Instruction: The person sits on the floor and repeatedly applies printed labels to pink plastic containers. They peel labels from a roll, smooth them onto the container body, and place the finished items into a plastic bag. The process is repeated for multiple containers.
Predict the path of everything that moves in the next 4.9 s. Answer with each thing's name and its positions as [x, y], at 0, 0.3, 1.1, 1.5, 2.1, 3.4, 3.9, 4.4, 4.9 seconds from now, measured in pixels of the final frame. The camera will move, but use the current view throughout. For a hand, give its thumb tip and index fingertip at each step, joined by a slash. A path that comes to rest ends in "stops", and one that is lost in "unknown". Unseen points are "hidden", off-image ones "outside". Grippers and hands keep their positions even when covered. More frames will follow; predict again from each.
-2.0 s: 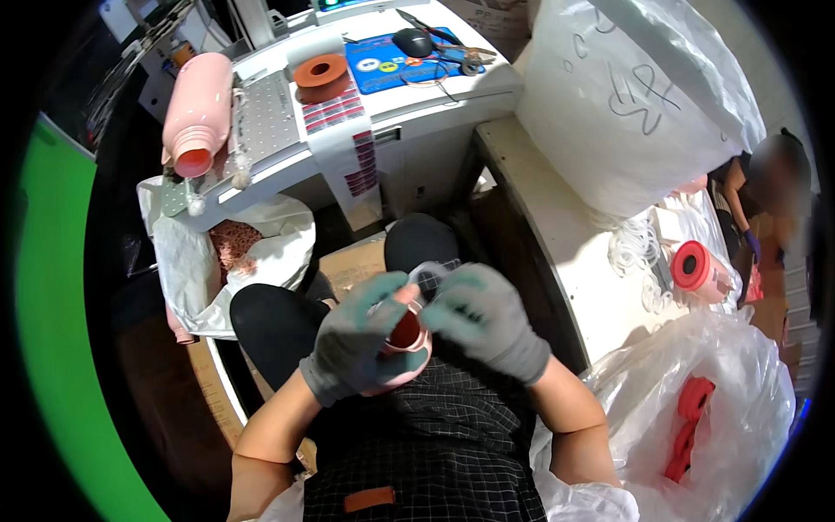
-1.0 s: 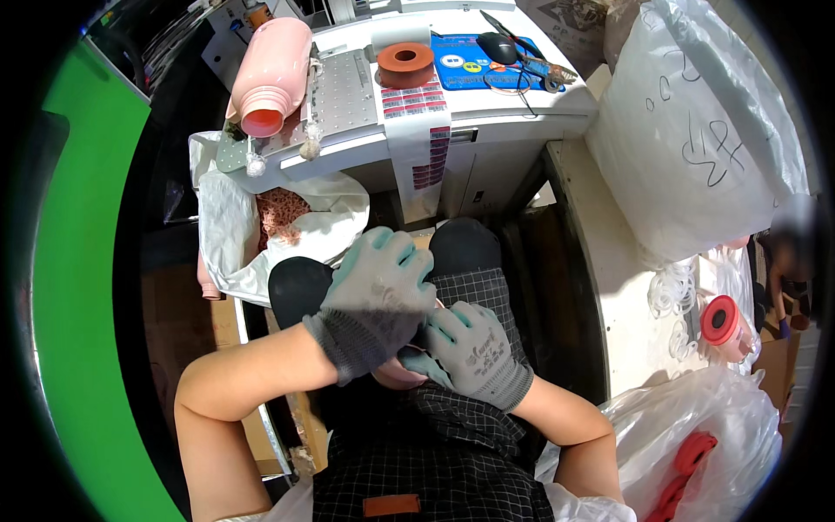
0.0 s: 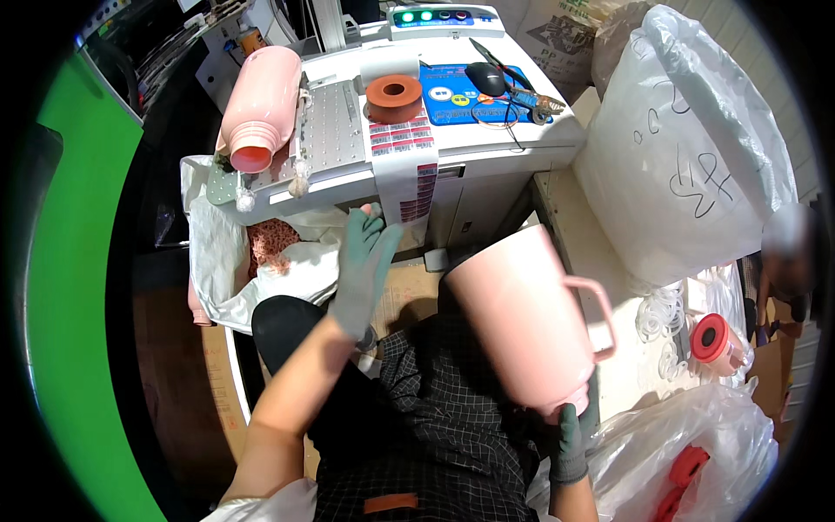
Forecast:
pink plastic jug: [524, 320] [531, 321] [516, 323] [513, 326] [504, 331] [265, 104] stops
pink plastic jug: [261, 106] [261, 106] [261, 106] [261, 106] [261, 106] [324, 417] [315, 409] [367, 413] [385, 388]
small red and grey label: hidden hidden [397, 224] [451, 288] [472, 304] hidden hidden hidden hidden
left hand: [399, 235]/[385, 207] [421, 236]/[406, 213] [414, 228]/[404, 216] [438, 294]/[439, 288] [454, 306]/[461, 302] [353, 404]/[338, 387] [346, 396]/[327, 342] [320, 368]/[324, 320] [332, 327]/[336, 292]
right hand: [569, 403]/[578, 367] [521, 407]/[583, 358] [501, 403]/[565, 369] [497, 403]/[555, 378] [486, 410]/[531, 393] [311, 171]/[256, 136] [273, 167]/[239, 138] [484, 379]/[507, 352] [666, 460]/[666, 466]

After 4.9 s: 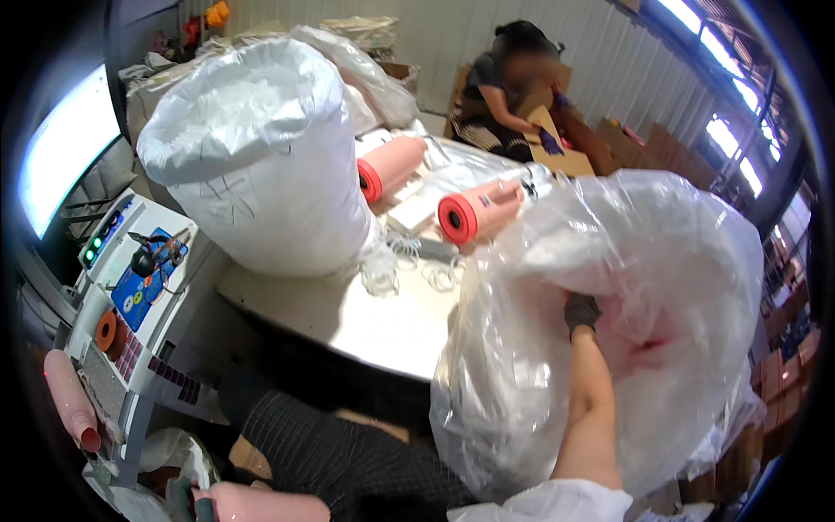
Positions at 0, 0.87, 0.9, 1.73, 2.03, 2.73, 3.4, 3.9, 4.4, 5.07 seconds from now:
pink plastic jug: [265, 506] [248, 456] [247, 456] [228, 479] [225, 463] [414, 207] [426, 226] stops
red round jug base: hidden [381, 336] [332, 352] [248, 428] [271, 387] [423, 266] [446, 261] stops
left hand: [204, 498]/[188, 476] [201, 486]/[202, 479] [205, 487]/[206, 481] [224, 502]/[212, 499] [199, 509]/[199, 498] [240, 519]/[218, 509] outside/[204, 519] unknown
right hand: [569, 300]/[577, 300] [409, 366]/[418, 315] [365, 387]/[370, 335] [270, 461]/[255, 416] [281, 401]/[273, 387] [433, 271]/[413, 262] [311, 329]/[253, 331] outside [176, 489]/[219, 508] [243, 464]/[244, 470]

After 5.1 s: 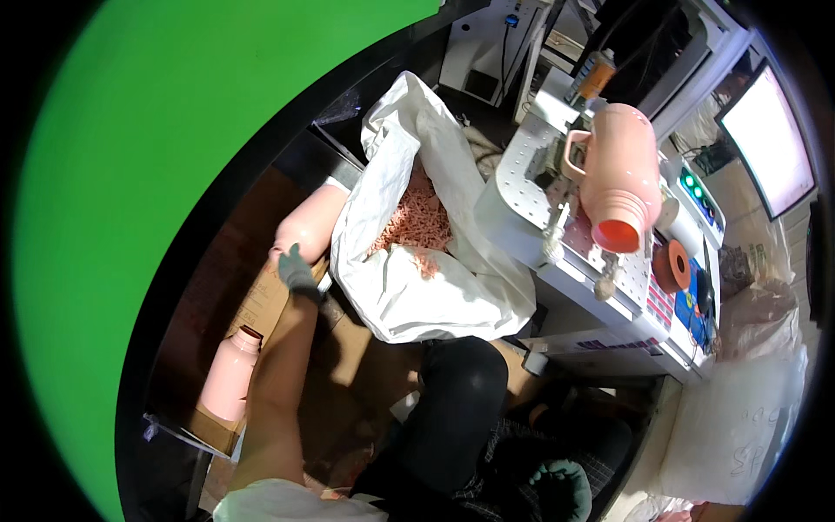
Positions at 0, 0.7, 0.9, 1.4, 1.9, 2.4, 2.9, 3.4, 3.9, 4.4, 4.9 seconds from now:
pink plastic jug: [311, 223] [563, 518] outside [543, 504] outside [564, 516] [586, 513] [569, 510] [595, 509] [588, 516] outside
left hand: [297, 250]/[291, 243] outside/[601, 485] outside/[607, 511] outside/[577, 509] outside [533, 513]/[569, 459] [550, 505]/[618, 445] [533, 505]/[543, 494] outside/[564, 507] [559, 498]/[576, 486] [567, 505]/[585, 487]
right hand: [581, 485]/[558, 466] outside/[561, 491] outside outside [572, 437]/[622, 383] [612, 512]/[614, 511] [624, 512]/[616, 510] outside/[571, 501] outside/[553, 513] [532, 521]/[548, 512] outside

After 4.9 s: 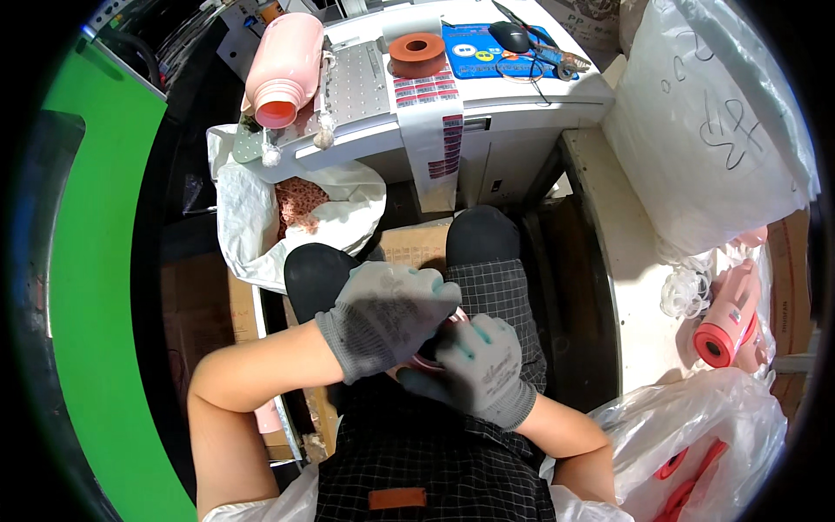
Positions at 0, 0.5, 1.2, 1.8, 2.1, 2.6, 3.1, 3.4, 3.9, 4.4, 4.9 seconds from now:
pink plastic jug: [284, 67] [284, 67] [284, 67] [284, 67] [284, 67] [284, 67] [278, 75] [337, 345] [354, 351] [392, 348] [418, 351]
pink plastic jug: [431, 346] [518, 317] [555, 282] [541, 289] [534, 291] [537, 285] [512, 141] [305, 70] [267, 75] [278, 71] [278, 71]
red round jug base: [671, 463] [671, 463] [671, 463] [671, 463] [671, 463] [671, 463] [671, 463] [671, 463] [671, 463] [671, 463] [675, 446]
small red and grey label: hidden hidden hidden [416, 227] [504, 264] [515, 251] [498, 78] hidden hidden hidden hidden
left hand: [444, 332]/[447, 301] [437, 280]/[433, 239] [439, 201]/[407, 170] [413, 232]/[406, 227] [486, 263]/[495, 265] [429, 261]/[404, 266] [292, 135]/[289, 125] [384, 371]/[364, 357] [390, 360]/[375, 321] [365, 338]/[360, 272] [387, 322]/[401, 272]
right hand: [416, 372]/[443, 359] [582, 356]/[576, 335] [545, 371]/[615, 329] [522, 376]/[593, 337] [515, 378]/[585, 340] [523, 371]/[586, 329] [540, 250]/[616, 194] [361, 145]/[343, 70] [286, 127]/[256, 103] [314, 217]/[302, 153] [666, 447]/[678, 444]

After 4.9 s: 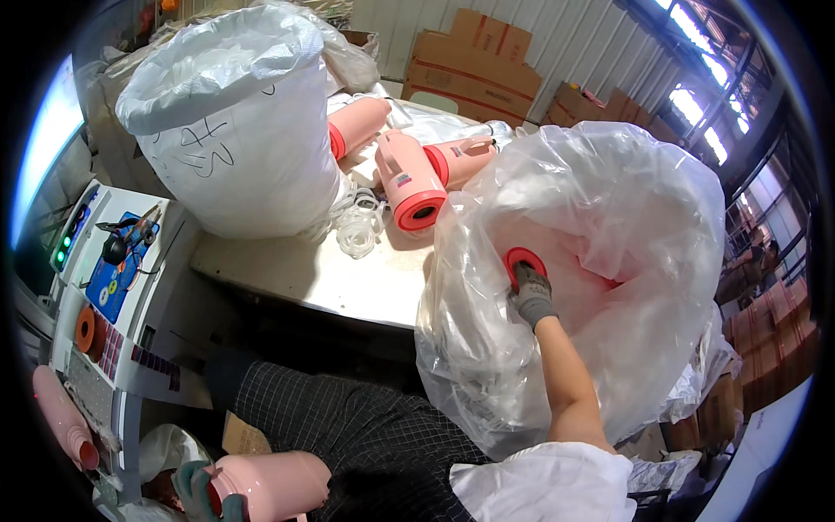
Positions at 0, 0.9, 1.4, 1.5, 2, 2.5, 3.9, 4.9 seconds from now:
pink plastic jug: [270, 487] [239, 458] [235, 455] [231, 458] [244, 470] [246, 472] [234, 440] [247, 416]
red round jug base: [524, 266] [248, 400] [250, 390] [245, 397] [249, 378] [239, 367] hidden hidden
small red and grey label: hidden [271, 443] [280, 441] [270, 439] [279, 392] hidden hidden hidden
left hand: [237, 494]/[204, 464] [249, 484]/[243, 475] [251, 475]/[242, 474] [253, 479]/[246, 478] [244, 487]/[243, 475] [261, 486]/[248, 481] outside outside
right hand: [519, 277]/[522, 263] [289, 441]/[254, 396] [284, 419]/[253, 373] [287, 431]/[252, 387] [292, 379]/[278, 341] [283, 359]/[270, 350] [204, 387]/[188, 363] [262, 398]/[244, 371]

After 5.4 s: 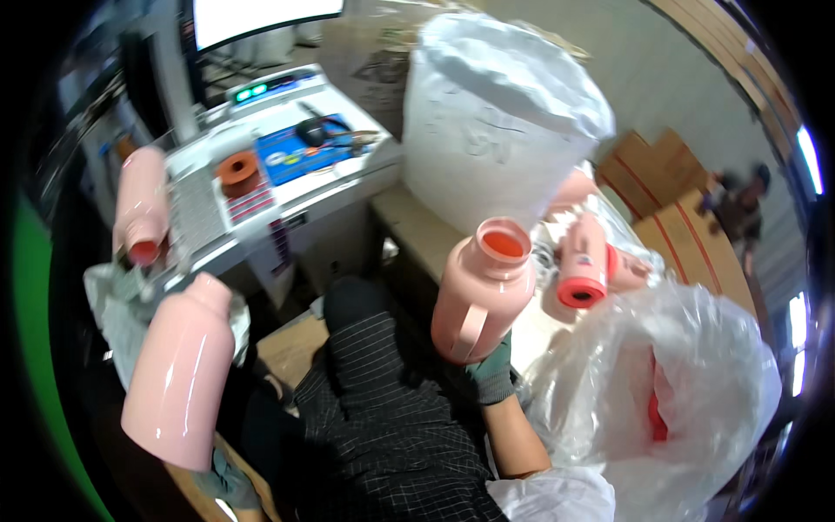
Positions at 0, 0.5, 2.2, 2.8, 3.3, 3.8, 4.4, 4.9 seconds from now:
pink plastic jug: [483, 294] [595, 185] [578, 204] stops
pink plastic jug: [180, 372] [224, 335] [286, 412] [263, 412] [257, 433] [300, 406] [294, 402] [305, 386]
red round jug base: hidden [577, 215] [558, 234] stops
translucent white sealing ring: hidden hidden hidden hidden hidden hidden [525, 300] [414, 293]
left hand: [209, 448]/[200, 428] [209, 382]/[207, 357] [385, 417]/[377, 360] [307, 407]/[286, 365] [317, 456]/[281, 414] [303, 436]/[268, 379] [306, 402]/[271, 363] [332, 405]/[284, 351]
right hand: [484, 329]/[494, 304] [587, 227]/[576, 217] [392, 411]/[397, 401] [372, 356]/[370, 342] [198, 340]/[181, 292] [451, 327]/[452, 327] [508, 296]/[514, 301] [410, 318]/[414, 309]

